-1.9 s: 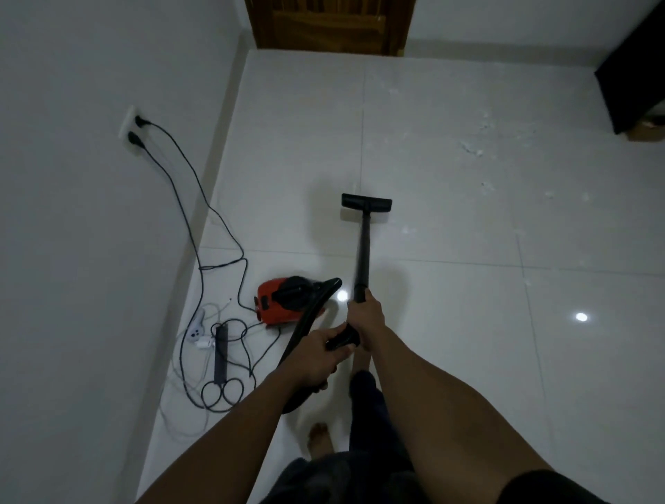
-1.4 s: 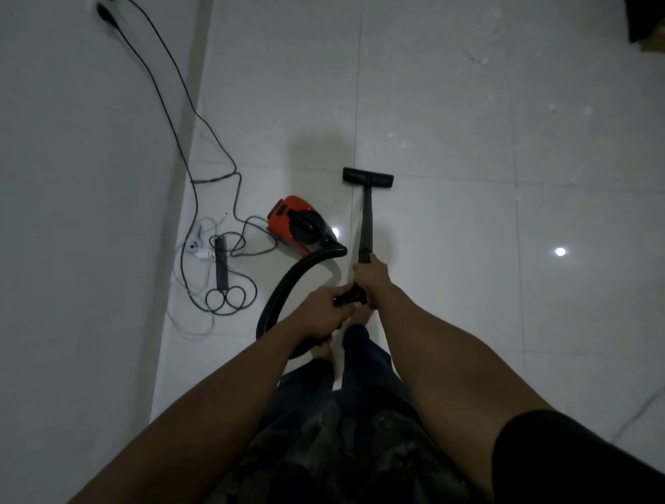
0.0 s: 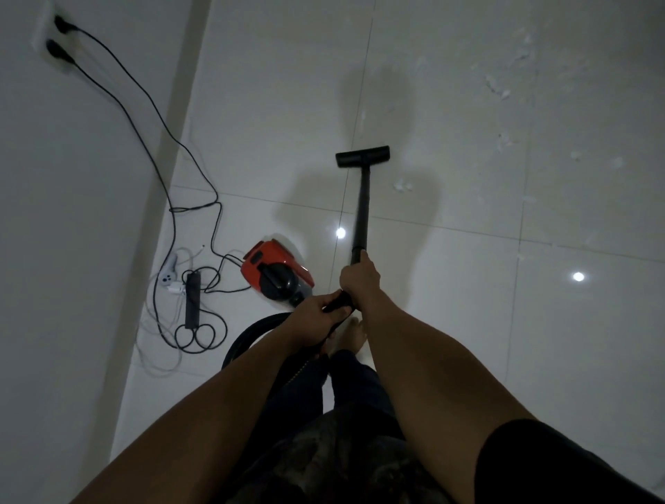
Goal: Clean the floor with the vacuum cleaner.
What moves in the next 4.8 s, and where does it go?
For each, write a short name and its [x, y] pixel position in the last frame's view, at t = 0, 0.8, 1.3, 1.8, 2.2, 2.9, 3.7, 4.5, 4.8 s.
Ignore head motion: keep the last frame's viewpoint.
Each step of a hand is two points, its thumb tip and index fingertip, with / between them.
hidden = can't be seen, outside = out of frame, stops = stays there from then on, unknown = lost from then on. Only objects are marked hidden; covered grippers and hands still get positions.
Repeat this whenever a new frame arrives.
black vacuum wand with floor nozzle: [362, 221] [355, 79] outside outside outside outside outside outside outside
red and black vacuum canister: [276, 273] [255, 243] [242, 216] hidden hidden hidden hidden [261, 176] [264, 182]
left hand: [349, 304]/[354, 300] [351, 135]/[354, 138] [356, 15]/[355, 30] outside outside outside outside outside outside
right hand: [350, 272]/[366, 248] [350, 134]/[358, 127] [347, 45]/[357, 38] outside outside outside outside outside outside

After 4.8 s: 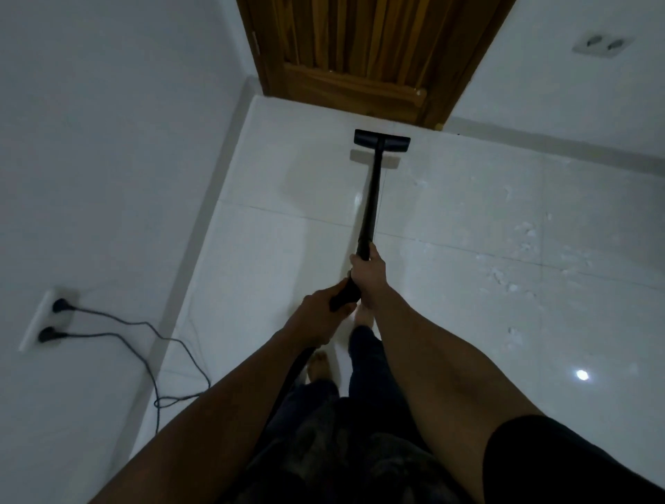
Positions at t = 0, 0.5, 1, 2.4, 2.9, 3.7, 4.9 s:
black vacuum wand with floor nozzle: [370, 211] [384, 369] outside outside outside [460, 461] [462, 232]
red and black vacuum canister: [259, 426] [264, 416] [274, 446] [269, 459] [269, 459] [269, 459] hidden
left hand: [354, 299]/[355, 276] outside/[381, 469] outside outside outside outside [485, 302]/[476, 310]
right hand: [351, 259]/[366, 243] [368, 410]/[383, 380] outside outside outside [435, 503]/[450, 475] [447, 278]/[452, 266]

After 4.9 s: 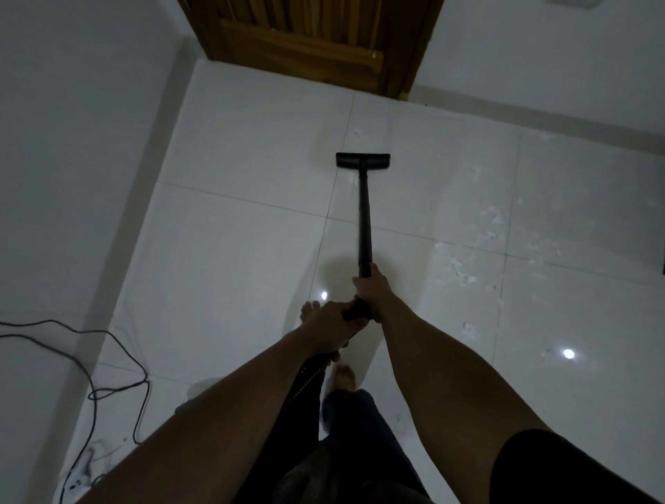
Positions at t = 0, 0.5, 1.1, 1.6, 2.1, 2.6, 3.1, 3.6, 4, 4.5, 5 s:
black vacuum wand with floor nozzle: [365, 227] [355, 160] [363, 99] [362, 108] [367, 194] [412, 364] outside outside outside outside outside
red and black vacuum canister: hidden hidden hidden hidden hidden [209, 408] [224, 433] [228, 457] [228, 479] outside [236, 456]
left hand: [367, 314]/[362, 321] [346, 229]/[346, 231] [356, 159]/[356, 164] [350, 174]/[346, 178] [334, 298]/[329, 302] outside/[375, 494] outside outside outside outside outside
right hand: [354, 278]/[366, 263] [339, 214]/[351, 205] [347, 164]/[358, 155] [343, 162]/[356, 157] [340, 248]/[363, 236] [373, 400]/[398, 373] outside outside outside outside outside

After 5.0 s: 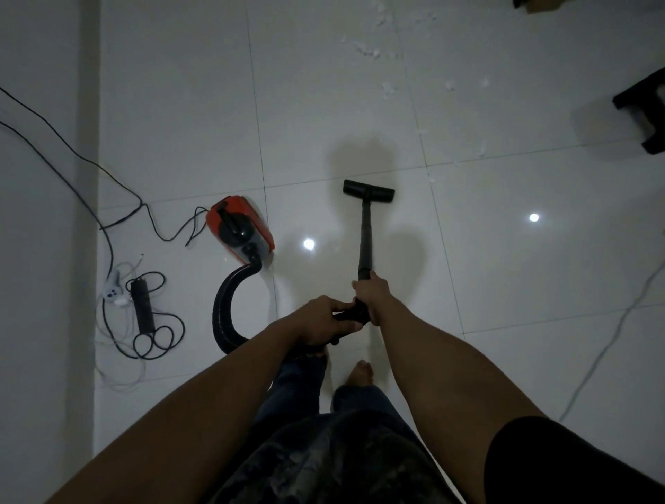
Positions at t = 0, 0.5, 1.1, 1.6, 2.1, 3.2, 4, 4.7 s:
black vacuum wand with floor nozzle: [366, 244] [360, 195] [370, 116] [350, 48] outside outside outside outside
red and black vacuum canister: [240, 230] [240, 230] [240, 230] [240, 230] [240, 230] hidden hidden [251, 130]
left hand: [359, 320]/[358, 308] [356, 264]/[359, 253] [393, 165]/[391, 165] [373, 78]/[365, 93] [342, 2]/[340, 22] outside outside outside
right hand: [353, 285]/[364, 275] [352, 239]/[362, 230] [369, 167]/[374, 161] [352, 98]/[358, 99] [336, 33]/[347, 29] outside outside outside

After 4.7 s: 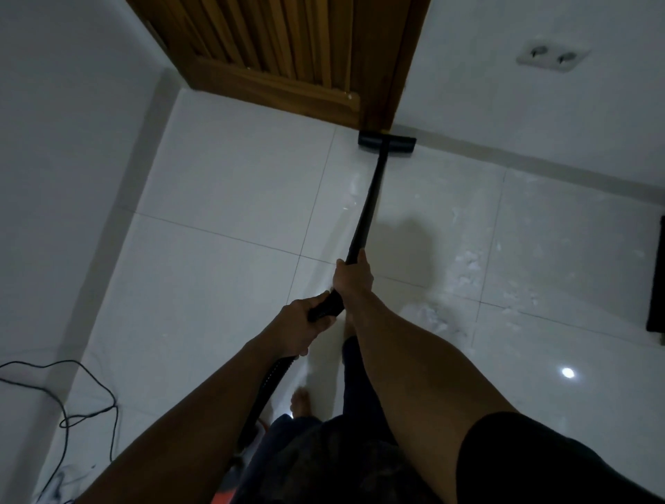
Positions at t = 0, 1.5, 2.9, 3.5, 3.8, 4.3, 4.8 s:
black vacuum wand with floor nozzle: [366, 218] outside outside outside outside outside outside
red and black vacuum canister: [224, 494] outside [232, 476] stops
left hand: [334, 315]/[331, 290] outside outside outside outside outside outside
right hand: [343, 261]/[365, 248] outside outside outside outside outside outside

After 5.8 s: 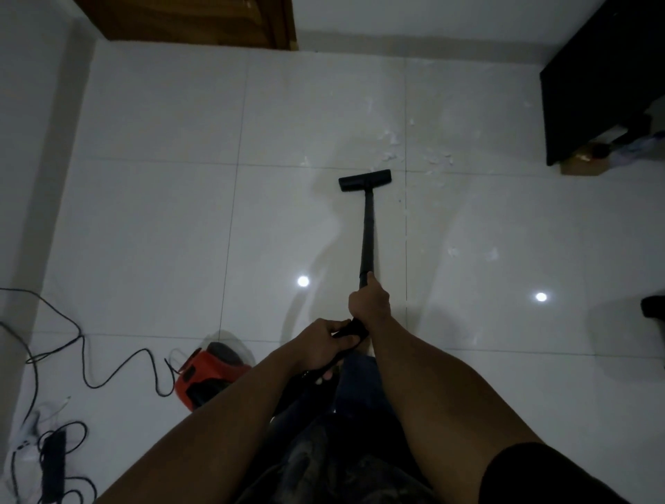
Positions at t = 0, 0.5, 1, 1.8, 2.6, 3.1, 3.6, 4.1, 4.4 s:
black vacuum wand with floor nozzle: [368, 244] [355, 182] [357, 112] [334, 52] [319, 1] [304, 25] [314, 92] [329, 147] [346, 187]
left hand: [357, 334]/[355, 323] [347, 256]/[347, 252] [352, 169]/[351, 168] [310, 94]/[315, 97] [319, 40]/[321, 31] [301, 56]/[307, 55] [291, 134]/[298, 138] [312, 201]/[318, 196] [338, 259]/[342, 246]
right hand: [359, 295]/[373, 271] [348, 236]/[363, 217] [350, 168]/[363, 154] [323, 104]/[339, 97] [317, 56]/[330, 52] [305, 84]/[316, 81] [310, 146]/[322, 141] [323, 190]/[330, 186] [343, 229]/[348, 220]

